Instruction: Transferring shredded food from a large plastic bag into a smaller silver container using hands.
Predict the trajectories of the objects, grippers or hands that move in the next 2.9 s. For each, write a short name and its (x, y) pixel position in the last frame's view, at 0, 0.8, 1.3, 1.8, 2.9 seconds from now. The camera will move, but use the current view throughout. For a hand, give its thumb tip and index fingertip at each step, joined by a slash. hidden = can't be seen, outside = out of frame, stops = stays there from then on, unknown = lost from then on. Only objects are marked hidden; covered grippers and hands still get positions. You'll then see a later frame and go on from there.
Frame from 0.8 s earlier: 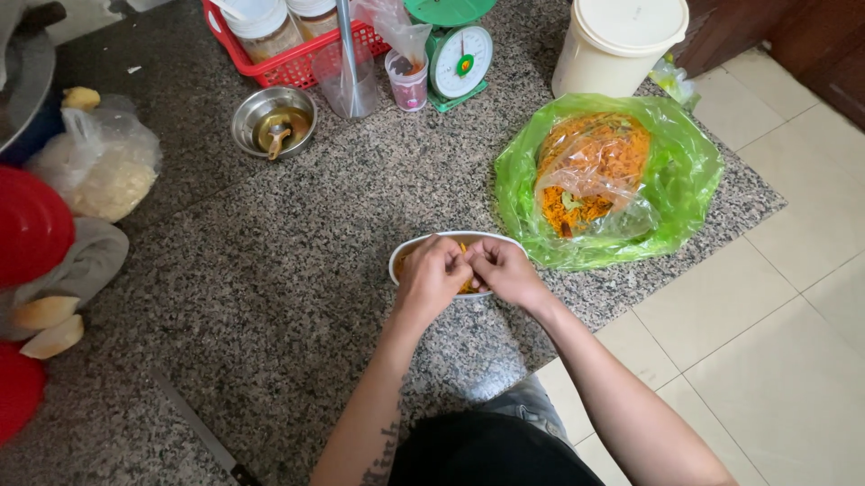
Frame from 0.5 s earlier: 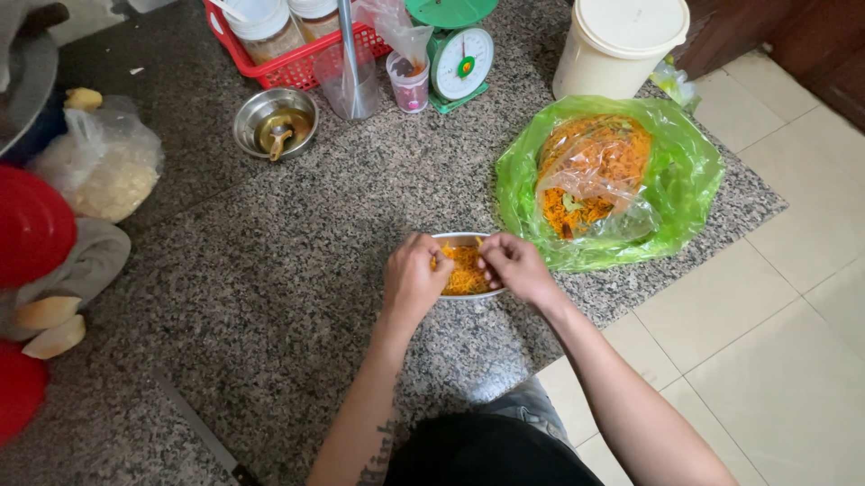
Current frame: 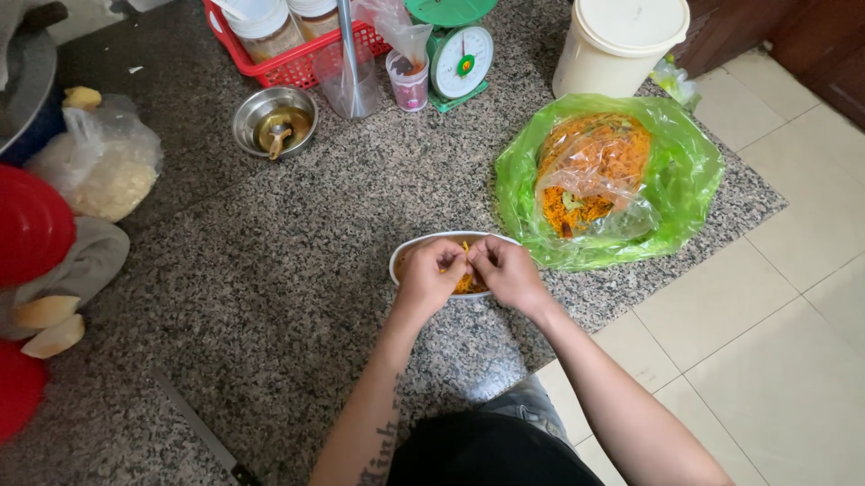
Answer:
left hand: (469, 262)/(467, 259) (443, 257)/(438, 259) (434, 256)/(437, 257) (446, 267)/(448, 253) (449, 268)/(448, 258)
right hand: (473, 255)/(470, 263) (483, 251)/(474, 256) (477, 256)/(467, 251) (571, 221)/(572, 215) (567, 229)/(554, 219)

